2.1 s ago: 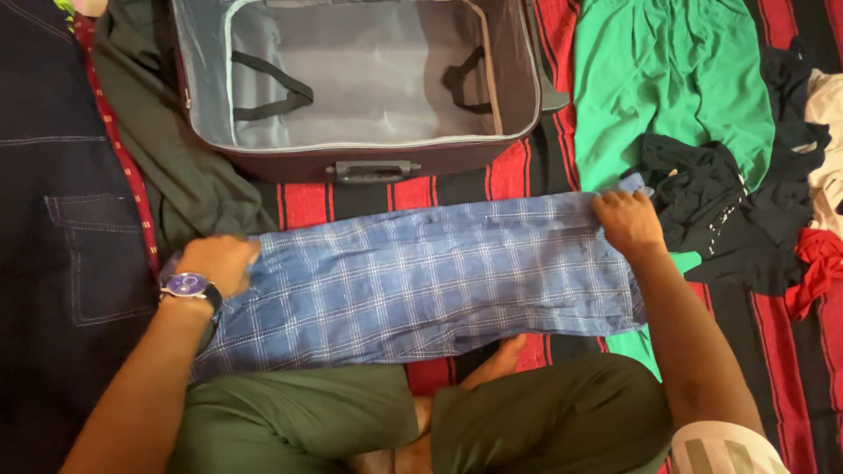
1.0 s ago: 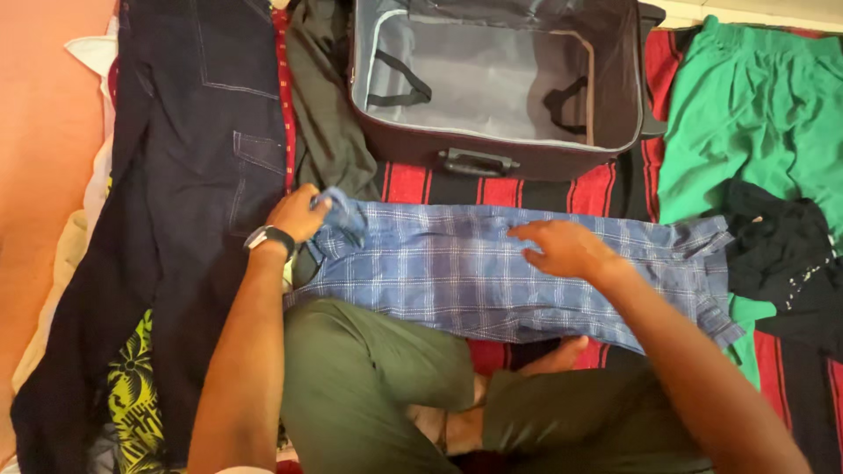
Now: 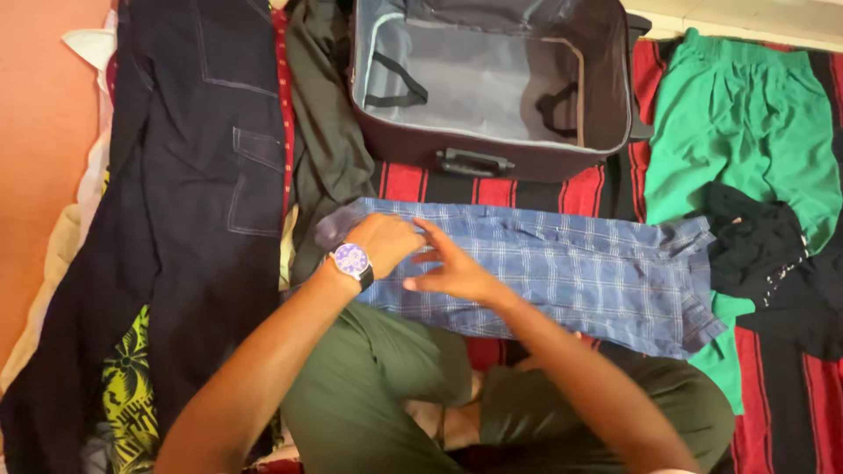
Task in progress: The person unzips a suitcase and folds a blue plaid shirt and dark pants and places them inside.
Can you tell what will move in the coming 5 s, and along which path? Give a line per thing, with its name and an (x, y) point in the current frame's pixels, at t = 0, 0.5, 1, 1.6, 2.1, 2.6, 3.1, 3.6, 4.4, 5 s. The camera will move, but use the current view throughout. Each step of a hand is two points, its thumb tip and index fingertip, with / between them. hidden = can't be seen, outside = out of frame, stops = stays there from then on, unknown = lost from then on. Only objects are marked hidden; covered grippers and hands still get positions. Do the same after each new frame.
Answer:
blue plaid shirt: (507, 270) (511, 275) (516, 275) (517, 277) (502, 286) (504, 279) (506, 279) (527, 276) (495, 278) (508, 259)
left hand: (407, 250)/(413, 246) (354, 249)/(355, 215) (333, 218)/(334, 219) (334, 213)/(351, 228) (335, 209)/(338, 208) (356, 222)/(345, 213) (358, 224)/(337, 199) (362, 288)/(386, 239) (372, 347)/(373, 321) (349, 284)/(343, 283)
right hand: (412, 286)/(415, 225) (462, 250)/(441, 246) (487, 238)/(493, 239) (465, 230)/(475, 203) (500, 203)/(507, 204) (496, 237)/(503, 223) (513, 228)/(525, 222) (451, 276)/(472, 232) (649, 367)/(638, 333) (657, 282)/(662, 273)

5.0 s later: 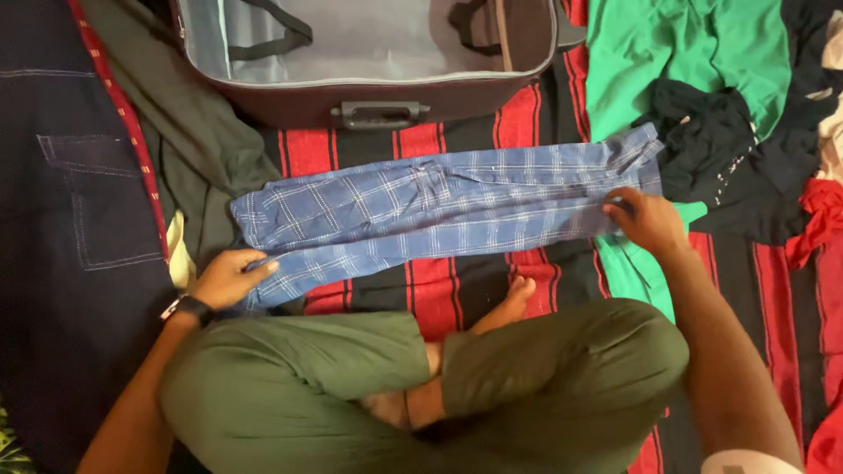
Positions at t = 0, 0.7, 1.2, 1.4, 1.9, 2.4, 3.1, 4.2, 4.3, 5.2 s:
blue plaid shirt: (448, 211) (446, 204) (454, 207) (455, 208) (449, 187) (463, 210) (457, 222) (458, 204) (460, 201) (455, 209)
left hand: (274, 270)/(269, 268) (248, 314)/(233, 282) (222, 357)/(224, 352) (272, 361)/(276, 359) (224, 225)/(226, 244) (282, 232)/(264, 193) (242, 258)/(238, 248) (255, 294)/(241, 287) (255, 294)/(246, 282) (250, 248)/(215, 237)
right hand: (607, 210)/(611, 198) (590, 231)/(586, 205) (521, 253)/(508, 211) (496, 271)/(477, 228) (395, 265)/(377, 225) (372, 234)/(363, 217) (448, 193)/(440, 181) (438, 221)/(430, 217) (438, 224)/(431, 220) (432, 201)/(448, 175)

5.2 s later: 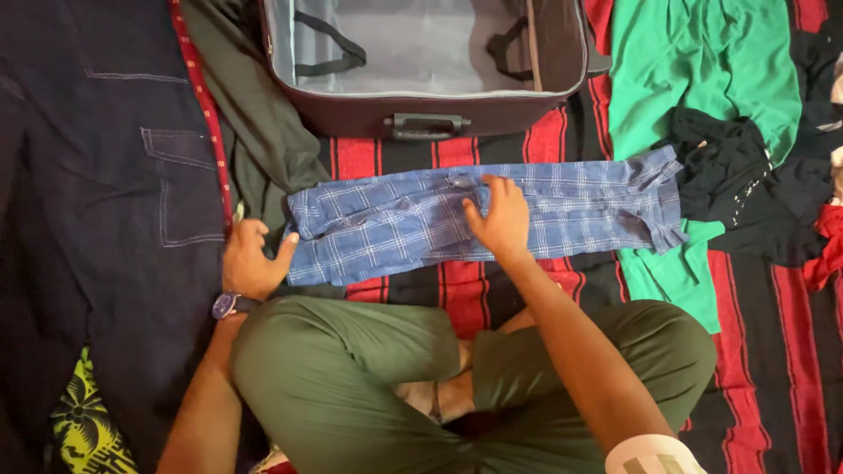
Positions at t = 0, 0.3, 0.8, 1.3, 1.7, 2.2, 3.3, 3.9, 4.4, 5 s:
blue plaid shirt: (485, 213) (489, 213) (495, 218) (471, 215) (473, 213) (467, 217) (433, 225) (431, 223) (433, 221) (440, 223)
left hand: (298, 239)/(268, 228) (330, 284)/(334, 233) (336, 277)/(333, 236) (437, 274)/(446, 226) (492, 289)/(490, 238) (495, 289)/(488, 235) (497, 288)/(487, 238) (523, 249)/(528, 235) (530, 256)/(540, 244) (536, 269)/(524, 230)
right hand: (465, 204)/(481, 180) (422, 257)/(431, 210) (610, 232)/(621, 196) (648, 223)/(690, 214) (643, 209)/(681, 207) (646, 189)/(659, 195) (584, 191)/(587, 181) (568, 211)/(592, 169) (575, 210)/(600, 183) (567, 214)/(570, 192)

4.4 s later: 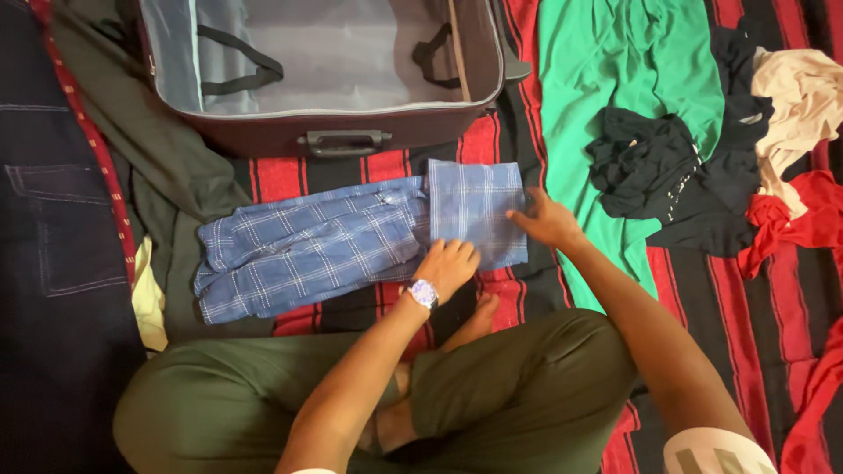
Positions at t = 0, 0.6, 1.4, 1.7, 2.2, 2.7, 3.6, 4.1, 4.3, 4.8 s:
blue plaid shirt: (369, 237) (376, 238) (330, 240) (325, 240) (401, 225) (374, 235) (357, 204) (372, 220) (380, 244) (429, 212)
left hand: (465, 267)/(475, 254) (474, 279)/(462, 239) (361, 222)/(348, 215) (392, 229)/(367, 202) (431, 232)/(429, 211) (315, 177)/(335, 189) (321, 188)/(325, 180) (339, 218)/(370, 202) (334, 225)/(375, 203) (361, 173)/(439, 178)
right hand: (510, 215)/(534, 186) (500, 221)/(503, 198) (427, 213)/(449, 200) (414, 216)/(423, 208) (458, 193)/(463, 175) (371, 211)/(366, 206) (380, 231)/(380, 201) (401, 369)/(385, 326) (431, 271)/(435, 185) (490, 218)/(489, 169)

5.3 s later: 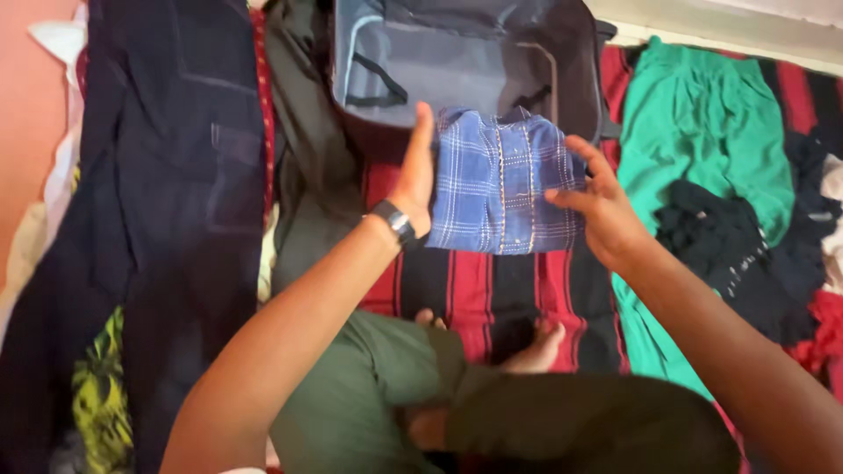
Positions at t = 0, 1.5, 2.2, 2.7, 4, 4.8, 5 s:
blue plaid shirt: (503, 182) (372, 104) (356, 111) stops
dark navy cargo pants: (158, 224) (158, 224) (115, 224) (273, 210) (592, 215) (448, 286) (439, 291)
left hand: (432, 108)/(484, 128) (405, 127)/(393, 106) (157, 199)/(95, 183) (484, 255)/(494, 206) (488, 266)/(506, 239) (442, 242)/(446, 248) (445, 247)/(454, 253)
right hand: (550, 199)/(562, 145) (422, 206)/(418, 170) (425, 286)/(415, 258) (484, 219)/(458, 221) (664, 254)/(653, 200) (480, 260)/(479, 210) (460, 280)/(457, 245)

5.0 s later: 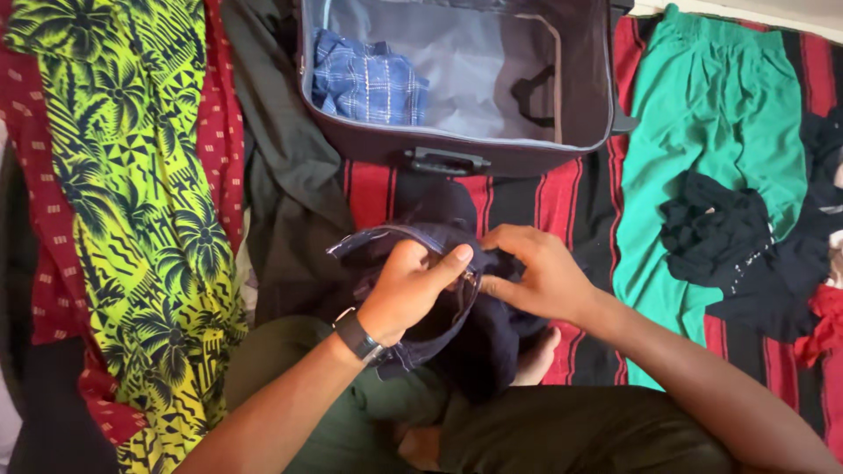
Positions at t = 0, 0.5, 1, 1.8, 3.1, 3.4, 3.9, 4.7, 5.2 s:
left hand: (466, 251)/(474, 256) (474, 269)/(446, 264) (461, 248)/(454, 250) (463, 236)/(446, 240) (465, 234)/(462, 239) (462, 269)/(463, 261) (457, 275)/(450, 257) (478, 273)/(469, 273) (474, 259)/(461, 264)
right hand: (479, 286)/(479, 248) (481, 270)/(494, 252) (476, 270)/(492, 254) (476, 266)/(497, 251) (483, 264)/(516, 259) (505, 251)/(508, 246) (495, 262)/(507, 256) (491, 286)/(501, 266) (478, 290)/(508, 271)

